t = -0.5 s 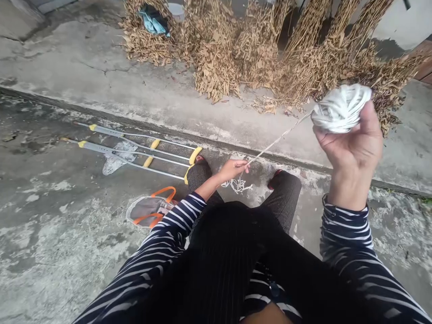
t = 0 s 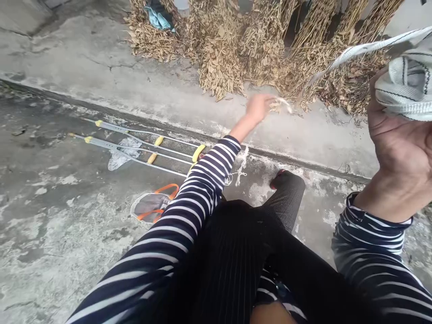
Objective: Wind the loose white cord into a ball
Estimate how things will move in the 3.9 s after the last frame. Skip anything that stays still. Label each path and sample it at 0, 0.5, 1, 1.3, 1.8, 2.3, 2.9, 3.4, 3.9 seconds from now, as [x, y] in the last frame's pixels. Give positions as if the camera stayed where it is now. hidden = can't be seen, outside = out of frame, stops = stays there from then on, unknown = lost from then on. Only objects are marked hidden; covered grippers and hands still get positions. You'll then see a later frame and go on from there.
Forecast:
ball of white cord: [377, 96] [413, 79] [405, 85] [331, 121] [288, 154] [282, 162] [284, 160] [282, 165] [279, 165]

